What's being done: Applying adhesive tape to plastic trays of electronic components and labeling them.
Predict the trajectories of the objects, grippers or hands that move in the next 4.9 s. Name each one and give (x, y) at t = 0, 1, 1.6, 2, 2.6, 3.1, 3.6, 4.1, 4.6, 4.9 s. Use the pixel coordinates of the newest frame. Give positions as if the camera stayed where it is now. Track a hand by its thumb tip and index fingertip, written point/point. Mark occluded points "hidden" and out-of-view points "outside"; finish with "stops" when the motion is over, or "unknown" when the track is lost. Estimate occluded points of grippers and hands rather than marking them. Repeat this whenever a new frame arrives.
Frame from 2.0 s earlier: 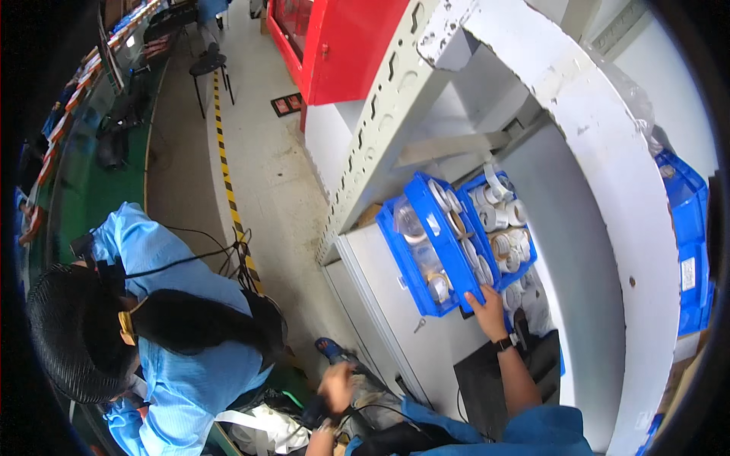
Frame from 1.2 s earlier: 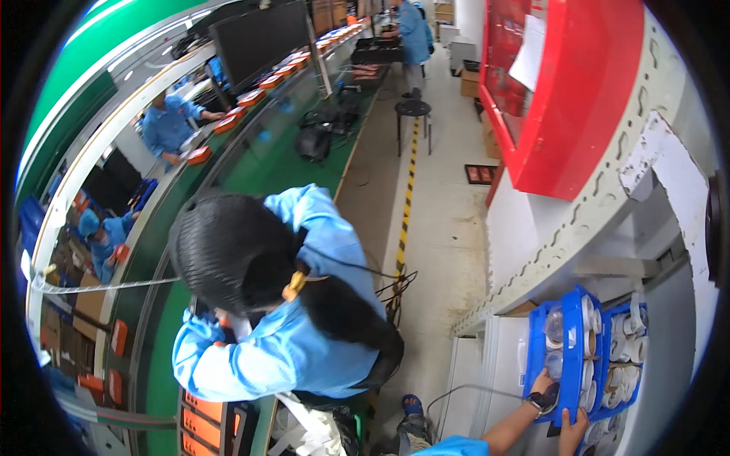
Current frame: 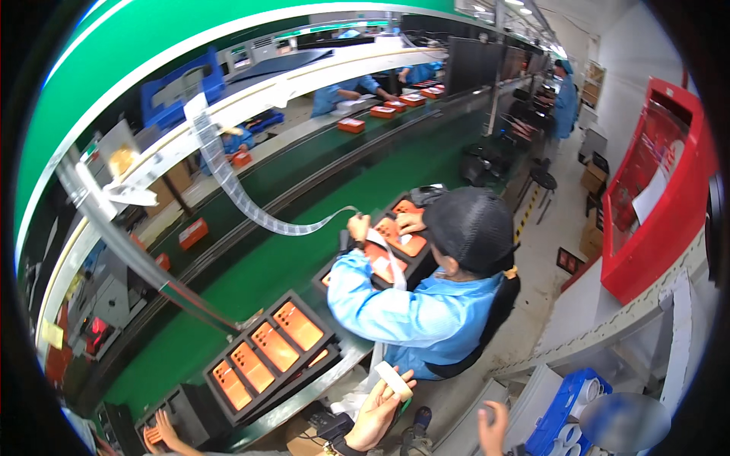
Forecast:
roll of masking tape: (394, 381) outside outside outside outside outside hidden hidden hidden hidden
left hand: (401, 397)/(401, 372) outside outside outside outside outside unknown
right hand: (483, 413)/(488, 404) outside outside outside outside outside unknown

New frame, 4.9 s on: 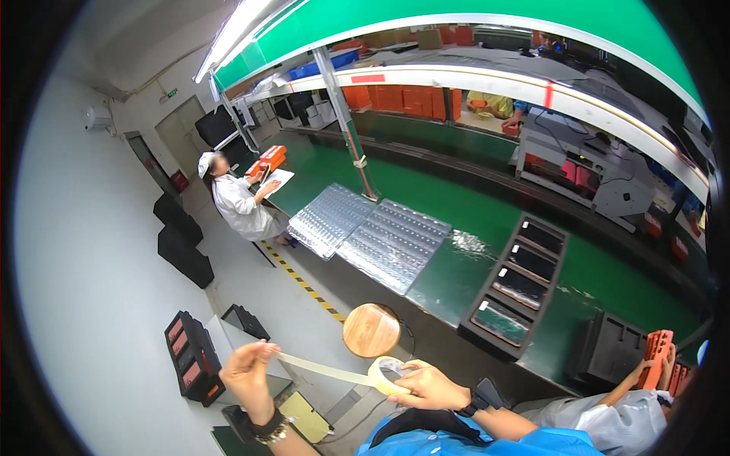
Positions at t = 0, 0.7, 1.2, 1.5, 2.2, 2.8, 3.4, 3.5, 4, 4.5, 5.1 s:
roll of masking tape: (390, 376) (428, 295) (428, 335) (439, 332) (399, 323) (398, 318) (406, 332) (414, 340) (449, 347) (400, 301) (412, 308)
left hand: (267, 346)/(262, 344) (279, 223)/(274, 221) (328, 276)/(328, 278) (341, 276)/(346, 280) (350, 272)/(348, 280) (352, 279)/(350, 286) (342, 287)/(344, 290) (331, 287)/(336, 285) (310, 249)/(310, 250) (369, 296)/(384, 280) (334, 275)/(338, 277)
right hand: (392, 404)/(395, 393) (419, 292)/(425, 299) (429, 318)/(431, 321) (441, 320)/(443, 322) (406, 305)/(406, 315) (413, 307)/(405, 312) (413, 326)/(410, 332) (415, 335)/(417, 340) (452, 343)/(455, 353) (393, 302)/(406, 307) (404, 306)/(416, 316)

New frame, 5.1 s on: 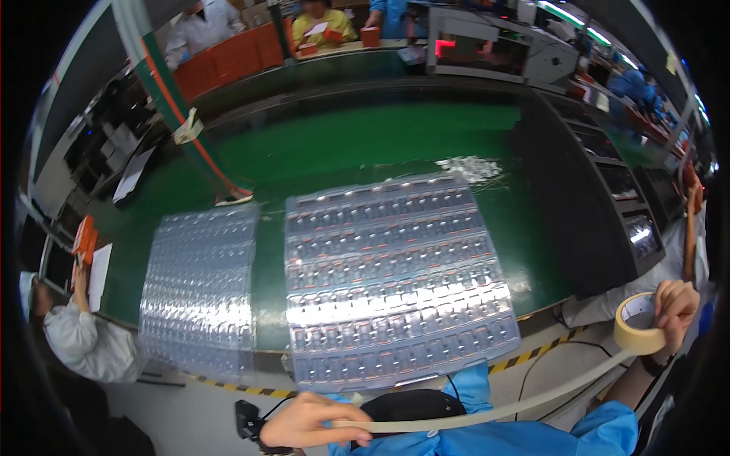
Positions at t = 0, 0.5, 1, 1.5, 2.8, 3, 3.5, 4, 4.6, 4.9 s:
roll of masking tape: (641, 323) (565, 307) (579, 304) (563, 304) (561, 320) (557, 333) (526, 339) hidden hidden hidden
left hand: (364, 434)/(372, 426) (289, 372)/(288, 372) (306, 360)/(290, 339) (301, 359)/(287, 343) (293, 384)/(297, 380) (286, 377)/(296, 380) (263, 380)/(270, 378) (266, 383)/(273, 373) (273, 375)/(282, 378) (276, 374)/(286, 378)
right hand: (669, 327)/(666, 322) (560, 300)/(568, 302) (577, 293)/(585, 298) (561, 292)/(570, 297) (558, 312)/(564, 313) (558, 329)/(562, 329) (531, 335)/(532, 336) (476, 336)/(458, 339) (471, 325)/(451, 330) (438, 330)/(418, 335)

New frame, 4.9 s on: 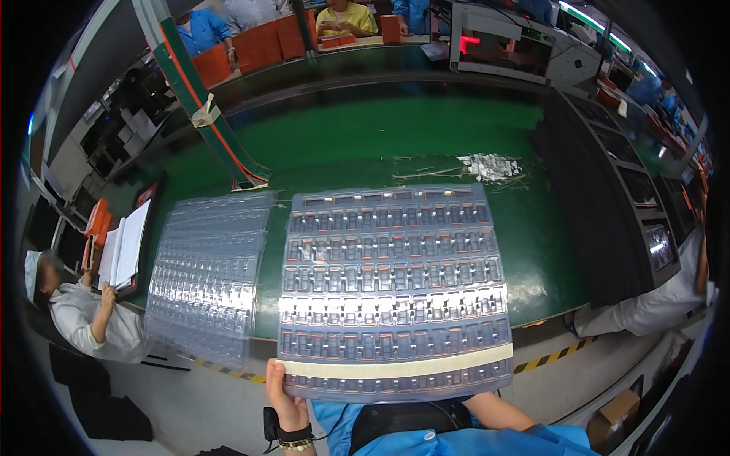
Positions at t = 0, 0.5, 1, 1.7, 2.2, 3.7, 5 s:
roll of masking tape: hidden hidden hidden hidden hidden (284, 378) (244, 385)
stack of clear trays with components: (395, 292) (396, 291) (393, 292) (398, 290) (395, 292) (410, 282) (408, 282)
left hand: (275, 363)/(285, 367) (276, 364)/(291, 358) (387, 340)/(395, 340) (389, 340)/(395, 340) (360, 354)/(364, 352) (269, 369)/(273, 365) (233, 371)/(237, 374)
right hand: (443, 330)/(422, 334) (444, 330)/(421, 333) (476, 334)/(449, 333) (501, 353)/(488, 354) (509, 346)/(500, 346) (538, 324)/(527, 322) (538, 324)/(527, 322)

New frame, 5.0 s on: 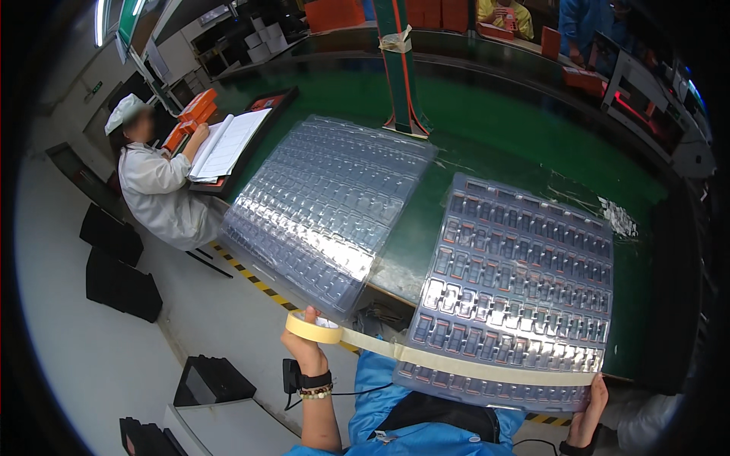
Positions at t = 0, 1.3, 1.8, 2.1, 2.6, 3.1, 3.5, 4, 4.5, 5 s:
roll of masking tape: (314, 327) (329, 343) (488, 371) (486, 373) (480, 380) (495, 378) (513, 426) (531, 437) hidden hidden
stack of clear trays with components: (516, 291) (515, 290) (516, 291) (529, 292) (537, 289) (533, 282) (539, 296) (532, 305) stops
left hand: (310, 308)/(312, 312) (316, 303)/(312, 312) (481, 352)/(483, 343) (470, 355)/(474, 343) (429, 353)/(416, 330) (430, 356)/(439, 360) (442, 382)/(454, 385) (469, 405)/(474, 407) (479, 404)/(485, 403) (475, 401)/(482, 400)
right hand: (600, 377)/(591, 372) (590, 379)/(589, 380) (588, 379)/(588, 376) (570, 377)/(586, 341) (467, 368)/(456, 348) (467, 384)/(483, 367) (502, 432)/(493, 401) (517, 450)/(516, 409) (522, 415)/(521, 406) (509, 395)/(523, 407)

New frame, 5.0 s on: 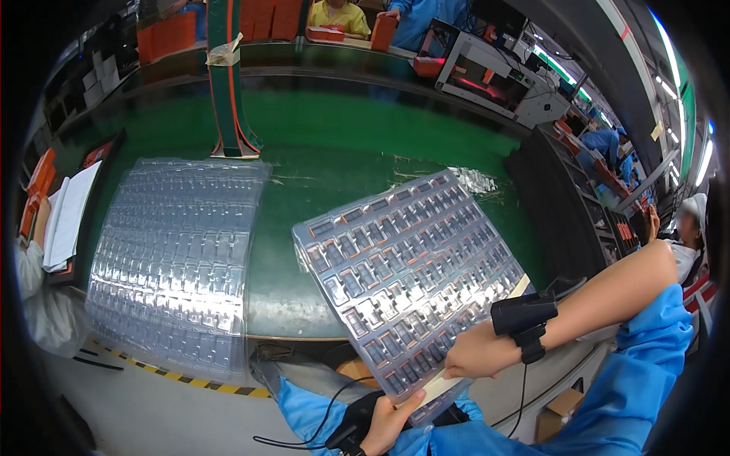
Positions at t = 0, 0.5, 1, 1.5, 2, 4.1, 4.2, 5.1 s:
roll of masking tape: hidden hidden (484, 373) (476, 365) hidden (515, 267) stops
stack of clear trays with components: (415, 287) (413, 288) (414, 283) (413, 274) (419, 281) (385, 271) stops
left hand: (416, 393)/(421, 388) (427, 397)/(426, 389) (418, 394)/(416, 387) (425, 395)/(422, 389) (435, 393)/(430, 390) (360, 370)/(355, 364) (360, 369)/(355, 364) (394, 367)/(398, 327)
right hand: (446, 373)/(464, 375) (445, 377)/(461, 371) (439, 378)/(455, 383) (435, 379)/(441, 373) (464, 381)/(477, 376) (502, 280)/(517, 252) (502, 280)/(517, 252) (499, 283)/(511, 256)

